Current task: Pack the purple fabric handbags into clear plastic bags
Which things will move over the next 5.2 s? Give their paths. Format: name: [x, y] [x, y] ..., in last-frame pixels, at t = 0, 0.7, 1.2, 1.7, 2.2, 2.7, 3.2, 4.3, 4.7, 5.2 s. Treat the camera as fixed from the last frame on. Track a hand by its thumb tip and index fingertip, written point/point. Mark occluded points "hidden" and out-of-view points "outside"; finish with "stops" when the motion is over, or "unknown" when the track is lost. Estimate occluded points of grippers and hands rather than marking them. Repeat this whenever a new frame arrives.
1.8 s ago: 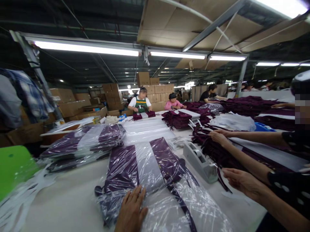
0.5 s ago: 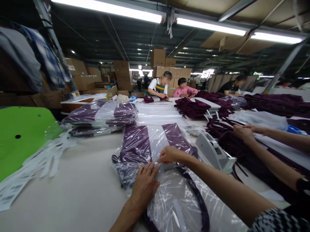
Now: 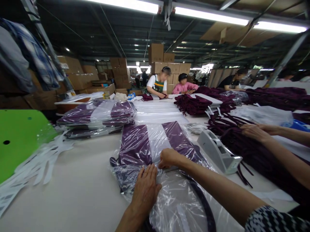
purple handbags in clear plastic bag: [160, 161] [160, 161] [159, 162] [159, 162] [156, 164] [158, 166] [159, 168] [160, 172] [160, 169] [157, 162]
left hand: [158, 182]/[157, 167] [155, 181]/[157, 168] [115, 165]/[105, 160] [126, 162]/[120, 157] [125, 144]/[124, 134] [174, 227]/[177, 224] outside outside [171, 221]/[168, 223] [150, 176]/[148, 186]
right hand: [161, 167]/[165, 167] [169, 163]/[172, 152] [191, 146]/[197, 141] [190, 151]/[194, 151] [189, 165]/[195, 168] outside outside outside [190, 221]/[188, 217] [187, 185]/[187, 186]

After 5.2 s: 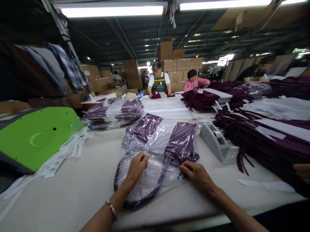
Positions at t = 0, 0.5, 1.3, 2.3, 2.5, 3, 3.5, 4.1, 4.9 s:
purple handbags in clear plastic bag: [157, 150] [151, 147] [152, 153] [151, 157] [154, 154] [155, 155] [153, 157] stops
left hand: [149, 157]/[147, 164] [134, 183]/[135, 186] [143, 210]/[154, 204] outside/[178, 217] outside/[180, 211] [167, 225]/[169, 226] [156, 207]/[164, 222] [163, 223]/[167, 222] [155, 219]/[160, 219]
right hand: [180, 168]/[181, 170] [149, 184]/[147, 183] [177, 227]/outside outside [180, 227]/[179, 200] [174, 224]/[174, 208] [170, 225]/[169, 225] [172, 221]/[163, 221] [169, 217]/[167, 216]

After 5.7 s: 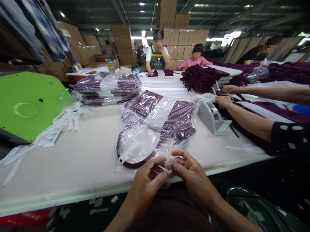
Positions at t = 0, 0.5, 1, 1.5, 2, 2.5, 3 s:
left hand: [167, 172]/[166, 159] [169, 172]/[168, 163] [165, 173]/[168, 170] [161, 172]/[166, 164] [162, 170]/[166, 166] [159, 163]/[162, 165] [160, 168]/[164, 169]

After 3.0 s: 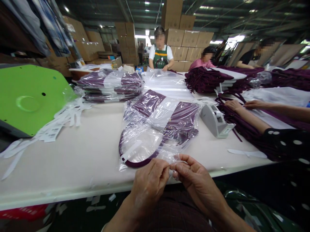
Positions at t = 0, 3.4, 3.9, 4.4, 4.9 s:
purple handbags in clear plastic bag: [159, 125] [166, 125] [162, 121] [157, 123] [159, 122]
left hand: [165, 168]/[169, 170] [154, 144]/[161, 137] [149, 138]/[155, 152] [138, 138]/[135, 131] [153, 118]/[150, 121]
right hand: [178, 164]/[177, 157] [185, 161]/[182, 161] [173, 138]/[170, 140] [158, 124]/[158, 127] [163, 127]/[164, 129]

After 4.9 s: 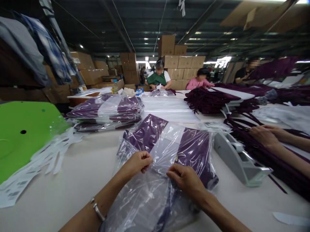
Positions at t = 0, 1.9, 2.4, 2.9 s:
purple handbags in clear plastic bag: [162, 164] [165, 159] [163, 159] [161, 169]

